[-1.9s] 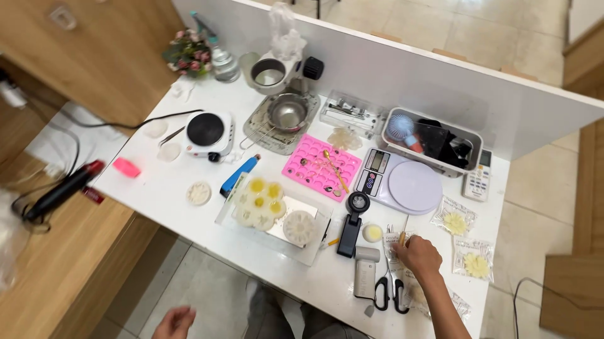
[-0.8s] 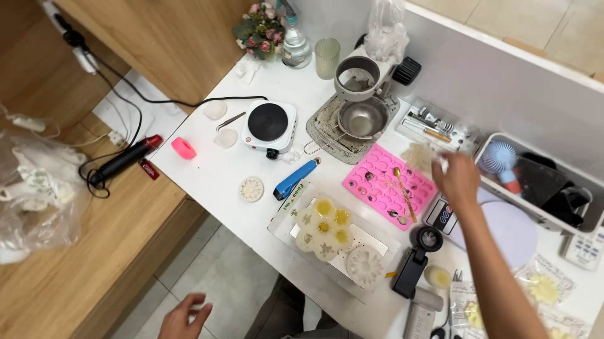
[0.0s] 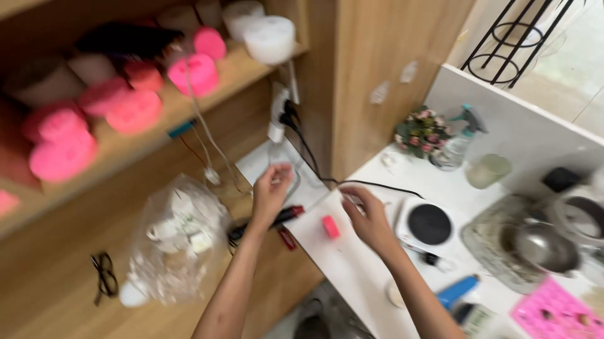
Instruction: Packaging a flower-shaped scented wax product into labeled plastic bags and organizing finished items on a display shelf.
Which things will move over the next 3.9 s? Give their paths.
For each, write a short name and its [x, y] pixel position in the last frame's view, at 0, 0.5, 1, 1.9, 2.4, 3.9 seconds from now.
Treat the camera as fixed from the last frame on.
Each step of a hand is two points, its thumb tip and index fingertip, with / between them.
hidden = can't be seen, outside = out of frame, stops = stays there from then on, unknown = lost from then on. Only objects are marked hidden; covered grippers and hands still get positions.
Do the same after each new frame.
black and red heat gun: [276, 218] [276, 218] [276, 218] [276, 218] [280, 210] [173, 264]
black hot plate power cord: [338, 184] [317, 181] [330, 187] [334, 224] [327, 224] [327, 224]
left hand: [291, 173]/[289, 169] [273, 98]/[283, 107] [268, 97]/[271, 102] [277, 137]/[269, 133] [271, 227]/[268, 210] [177, 280]/[166, 251]
right hand: [349, 202]/[345, 189] [306, 138]/[307, 150] [319, 175]/[324, 189] [305, 211]/[302, 224] [325, 259]/[333, 252] [242, 301]/[237, 254]

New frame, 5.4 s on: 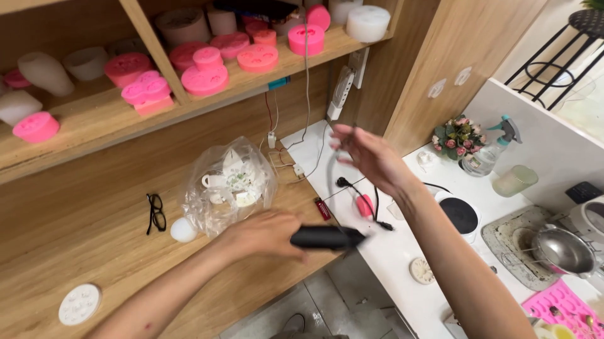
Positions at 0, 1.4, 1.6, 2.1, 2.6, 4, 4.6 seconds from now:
black and red heat gun: [316, 237] [275, 184] [280, 153] [290, 200] [306, 262] [323, 143] [314, 147]
round coral-pink silicone mold: [365, 205] [365, 205] [365, 205] [365, 205] [365, 205] [365, 205] [376, 190]
left hand: [305, 261]/[296, 230] [268, 215]/[259, 197] [283, 186]/[267, 168] [290, 226]/[277, 212] [299, 249]/[299, 268] [266, 280]/[271, 266] [359, 193]/[369, 166]
right hand: [366, 132]/[340, 134] [325, 157]/[313, 164] [342, 184]/[333, 192] [330, 184]/[322, 195] [320, 219]/[297, 216] [340, 163]/[346, 148] [381, 194]/[379, 183]

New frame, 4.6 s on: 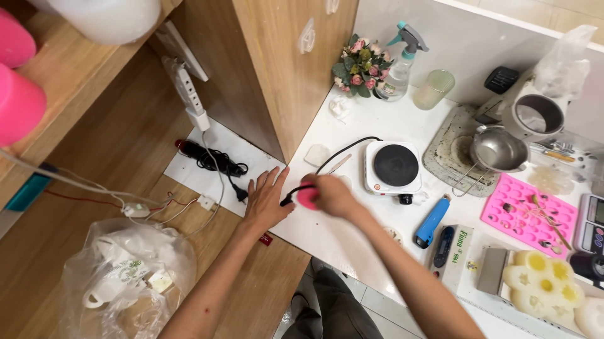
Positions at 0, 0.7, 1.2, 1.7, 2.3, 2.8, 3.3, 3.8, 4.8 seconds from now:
black hot plate power cord: [323, 167] [281, 197] [285, 218] outside stops
round coral-pink silicone mold: [307, 196] [305, 212] [273, 186] outside outside outside stops
left hand: [290, 207]/[284, 168] [247, 197]/[249, 198] [229, 238]/[227, 238] outside outside unknown
right hand: [314, 197]/[306, 183] [310, 213]/[289, 194] [296, 205]/[275, 167] outside outside outside outside outside outside

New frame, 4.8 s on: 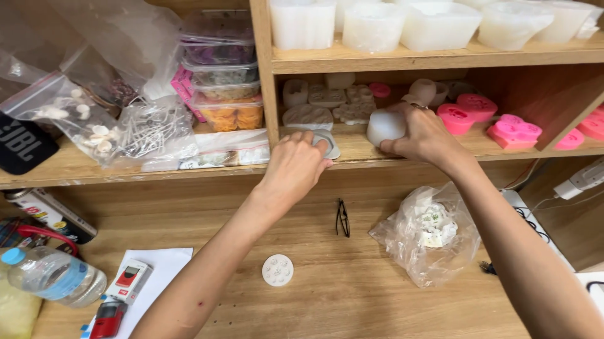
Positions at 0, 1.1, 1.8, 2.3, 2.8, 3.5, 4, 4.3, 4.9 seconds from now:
small pink silicone mold: hidden [418, 124] [428, 132] hidden hidden [460, 139] stops
white cylindrical silicone mold: [385, 128] [384, 128] [384, 128] [384, 128] [418, 124] [408, 129] stops
flat round white silicone mold: [277, 270] [277, 269] [282, 275] [357, 154] [371, 137] hidden hidden hidden [425, 148]
left hand: [329, 164]/[316, 151] [284, 287]/[267, 254] [282, 286]/[266, 261] [362, 193]/[327, 122] [373, 164]/[343, 117] [404, 284]/[397, 250] [423, 317]/[424, 283] [446, 323]/[448, 297] [435, 308]/[411, 277]
right hand: [382, 147]/[391, 109] [391, 117]/[419, 114] [430, 143]/[428, 113] [410, 141]/[433, 116] [415, 136]/[434, 100] outside outside outside [599, 214]/outside

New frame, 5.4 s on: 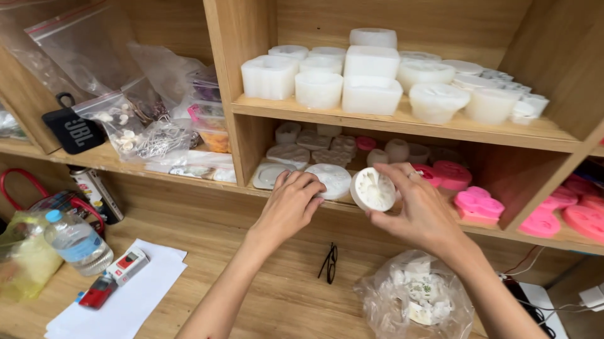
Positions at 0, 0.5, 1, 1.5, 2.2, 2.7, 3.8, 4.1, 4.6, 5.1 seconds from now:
white cylindrical silicone mold: [380, 179] [384, 179] [388, 178] [357, 158] [360, 165] hidden hidden hidden hidden hidden
flat round white silicone mold: [328, 181] [313, 178] [305, 165] [305, 165] [305, 165] [305, 165] hidden hidden hidden hidden
small round cream flower mold: [374, 189] [382, 174] [419, 204] [380, 183] [385, 185] stops
left hand: [320, 200]/[320, 190] [313, 194]/[312, 180] [389, 202]/[376, 168] [355, 169]/[348, 131] [363, 180]/[355, 145] [379, 168]/[371, 146] outside outside outside outside
right hand: [371, 218]/[381, 166] [378, 197]/[386, 158] [416, 228]/[425, 181] [374, 200]/[395, 175] [357, 128]/[356, 116] [370, 118]/[371, 100] outside outside outside unknown

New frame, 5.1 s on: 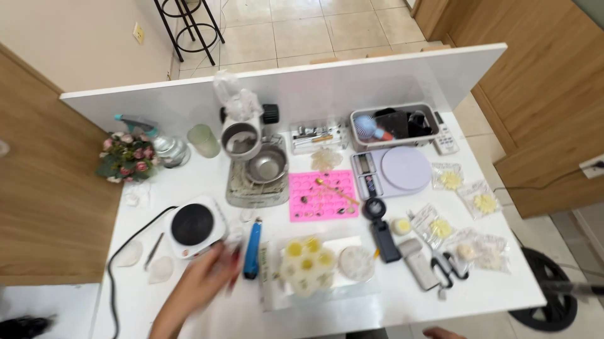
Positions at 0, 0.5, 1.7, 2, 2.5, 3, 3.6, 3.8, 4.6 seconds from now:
red lighter: [235, 268] [319, 138] [318, 138] [318, 138] [318, 138] [318, 138] [318, 138] hidden hidden
long gold spoon: [337, 191] [337, 191] [290, 166] [278, 159] [279, 161] [281, 164] [281, 164] [281, 164] hidden
left hand: [236, 269]/[235, 257] [327, 148]/[331, 144] [292, 158]/[293, 152] [308, 166]/[311, 165] [261, 235]/[257, 233] [252, 299]/[252, 301] outside outside outside

